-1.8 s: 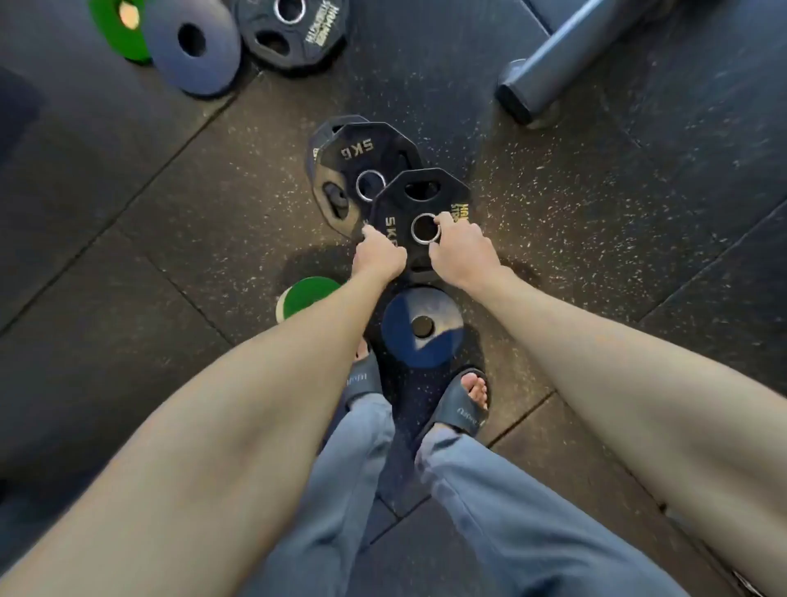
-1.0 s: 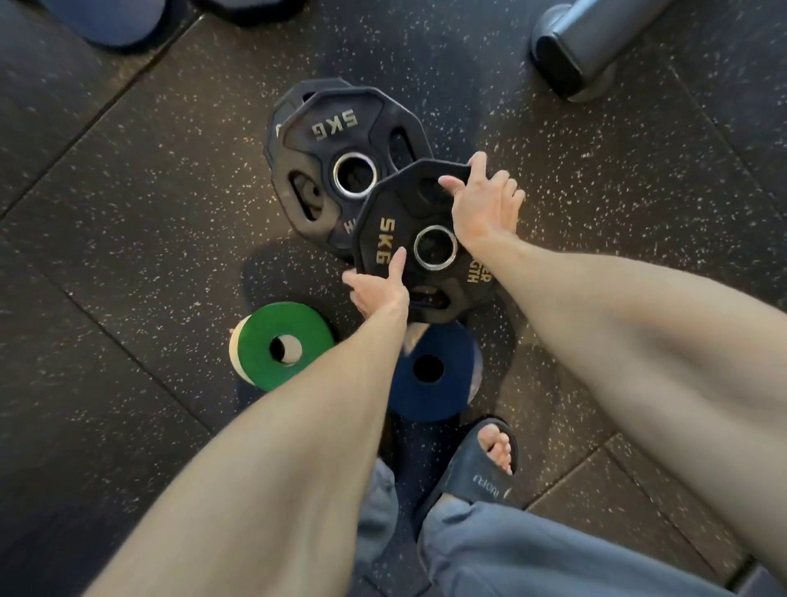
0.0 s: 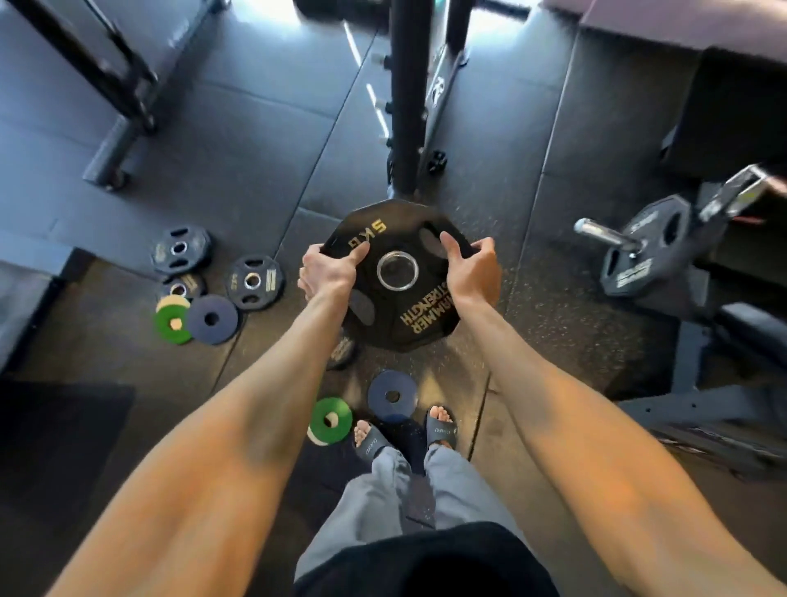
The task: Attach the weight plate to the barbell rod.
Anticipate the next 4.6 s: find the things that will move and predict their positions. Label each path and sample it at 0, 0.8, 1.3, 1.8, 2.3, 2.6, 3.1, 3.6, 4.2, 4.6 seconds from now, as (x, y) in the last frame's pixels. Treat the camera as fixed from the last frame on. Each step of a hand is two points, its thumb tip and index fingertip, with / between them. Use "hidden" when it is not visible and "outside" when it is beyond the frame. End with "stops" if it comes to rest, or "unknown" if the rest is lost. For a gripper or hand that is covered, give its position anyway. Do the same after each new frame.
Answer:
black 5 kg weight plate: (397, 271) (600, 23) outside outside outside outside outside outside outside outside
left hand: (367, 238)/(335, 251) outside outside outside outside outside outside outside outside outside
right hand: (448, 232)/(467, 252) outside outside outside outside outside outside outside outside outside

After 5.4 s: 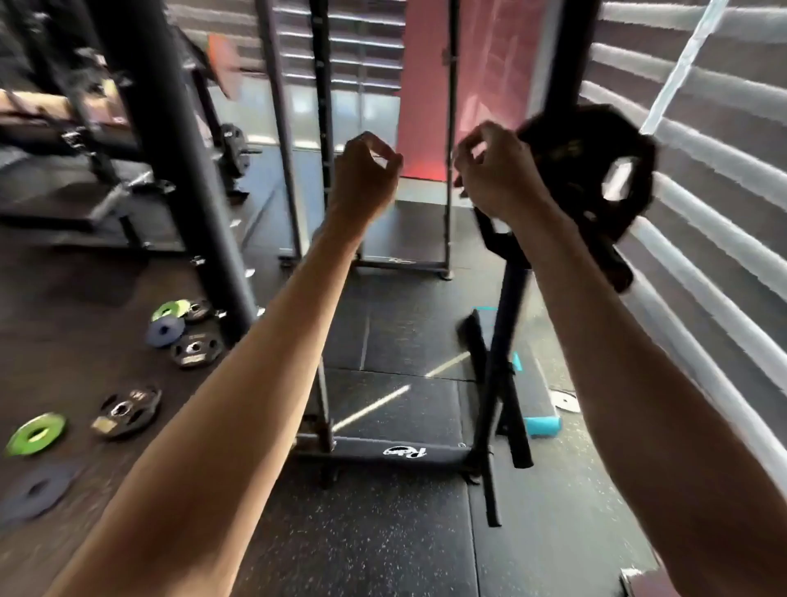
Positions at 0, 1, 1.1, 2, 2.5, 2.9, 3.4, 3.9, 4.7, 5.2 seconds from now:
black 5 kg weight plate: (124, 411) (124, 411) (124, 411) (124, 411) (124, 411) (124, 411) (124, 411) (124, 411) (52, 320) outside
left hand: (397, 159)/(391, 166) outside outside outside (2, 368)/outside (37, 383)/(35, 385) (94, 399)/(94, 392) (101, 405)/(103, 398) (36, 308)/(37, 304) outside
right hand: (458, 152)/(458, 159) outside outside outside/(5, 378) (14, 362)/(14, 369) (62, 389)/(66, 396) (125, 412)/(142, 410) (139, 418)/(154, 418) (68, 326)/(84, 327) outside

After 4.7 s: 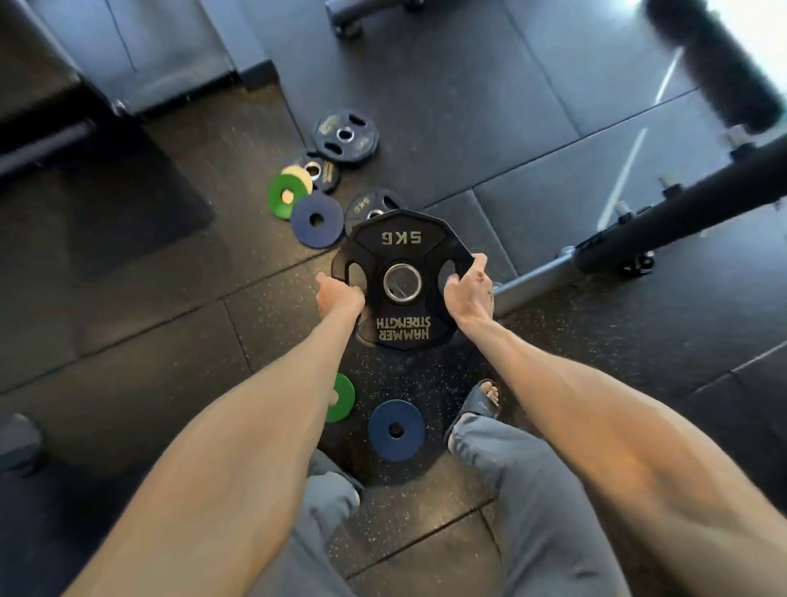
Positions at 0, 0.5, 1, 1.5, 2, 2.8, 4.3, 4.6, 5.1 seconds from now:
black 5 kg weight plate: (402, 282) (652, 208) outside hidden hidden hidden hidden hidden hidden
left hand: (351, 282)/(322, 275) (509, 146)/(473, 129) unknown
right hand: (461, 275)/(474, 263) outside unknown

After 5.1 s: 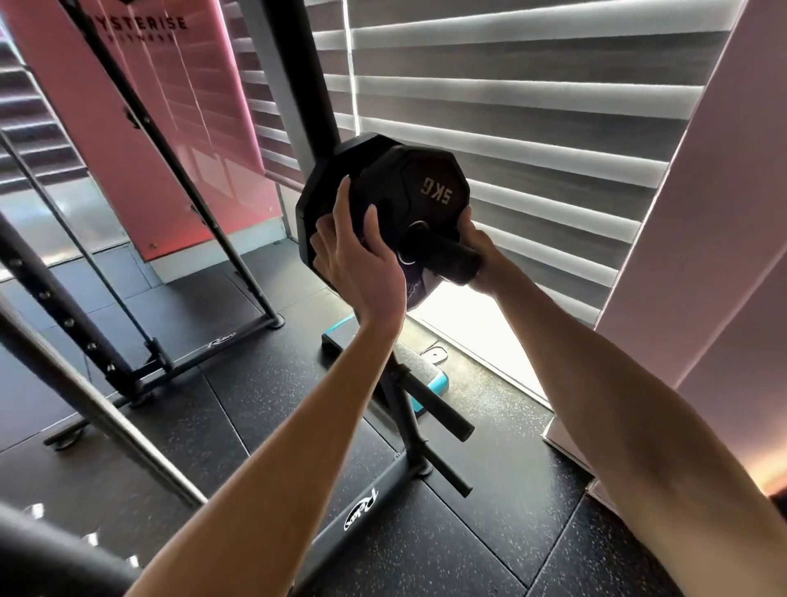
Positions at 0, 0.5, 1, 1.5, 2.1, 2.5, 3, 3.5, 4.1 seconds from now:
black 5 kg weight plate: (412, 239) (402, 235) (392, 232) stops
left hand: (367, 208)/(346, 185) (333, 248)/(317, 243) (176, 530)/(183, 538) outside outside outside outside outside outside
right hand: (469, 206)/(429, 224) (433, 288)/(414, 305) (217, 502)/(216, 512) outside outside outside outside outside outside

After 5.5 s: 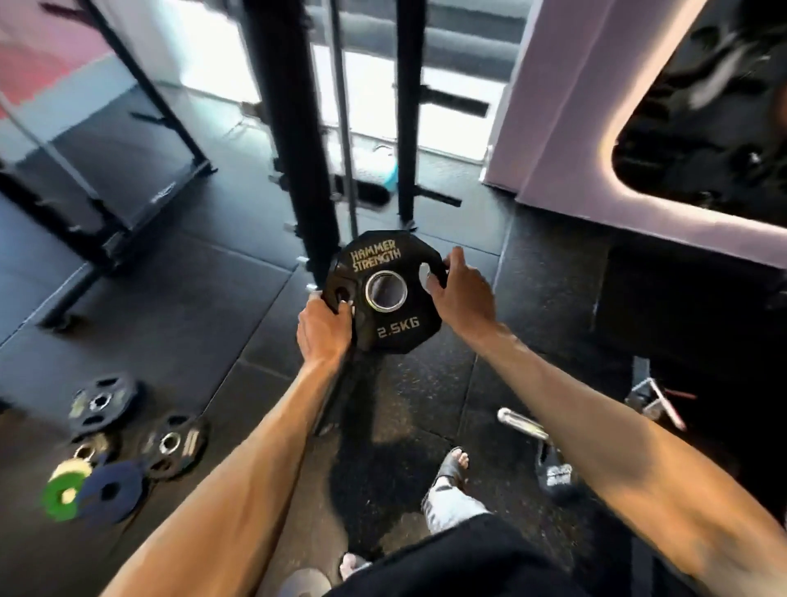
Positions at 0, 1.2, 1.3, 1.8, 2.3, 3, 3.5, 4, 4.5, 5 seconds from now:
black 2.5 kg weight plate: (385, 291) (582, 4) outside outside outside outside outside hidden hidden hidden
left hand: (350, 295)/(339, 297) outside outside outside outside outside (409, 88)/(408, 93) (385, 397)/(394, 396) (383, 596)/(389, 587) outside
right hand: (437, 266)/(454, 262) (626, 4)/(624, 19) outside outside outside outside (413, 87)/(414, 94) (356, 353)/(366, 354) (341, 585)/(347, 575) outside

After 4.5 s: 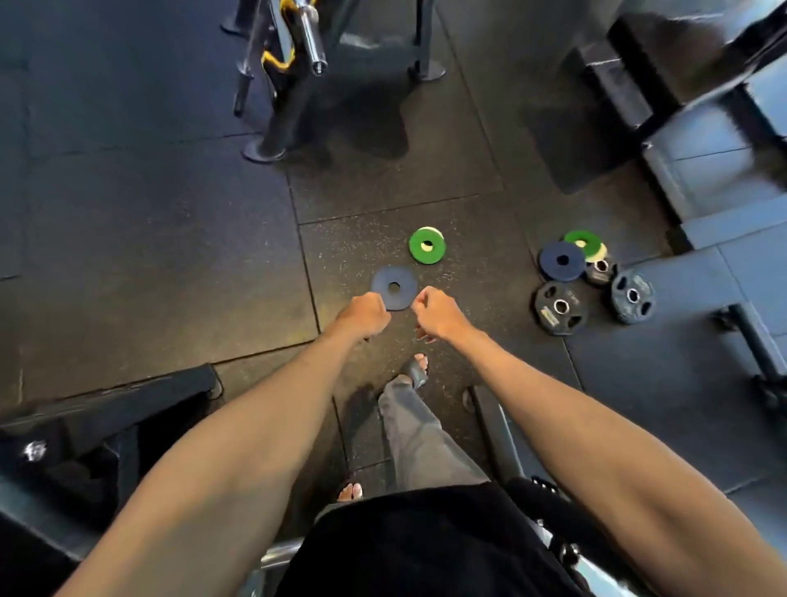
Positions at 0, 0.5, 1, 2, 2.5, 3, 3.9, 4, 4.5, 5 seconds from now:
small blue weight plate: (393, 287) (393, 287) (393, 287) (395, 286) (395, 286) (385, 271) (395, 253) (394, 255) (391, 252) (397, 246)
small green weight plate: (427, 246) (427, 246) (427, 246) (427, 246) (427, 246) (427, 246) (425, 238) (421, 231) (413, 255) (414, 247)
left hand: (382, 315)/(379, 324) (400, 249)/(398, 256) (402, 270)/(402, 272) (404, 274)/(400, 280) (405, 280)/(398, 284) (398, 263)/(387, 272) (393, 244)/(395, 245) (391, 244)/(391, 246) (392, 252)/(394, 236) (409, 246)/(400, 244)
right hand: (416, 302)/(416, 310) (422, 248)/(420, 256) (421, 267)/(420, 272) (413, 277)/(413, 283) (416, 278)/(416, 284) (414, 266)/(411, 272) (413, 246)/(422, 238) (411, 232)/(420, 233) (420, 251)/(415, 251) (423, 241)/(414, 241)

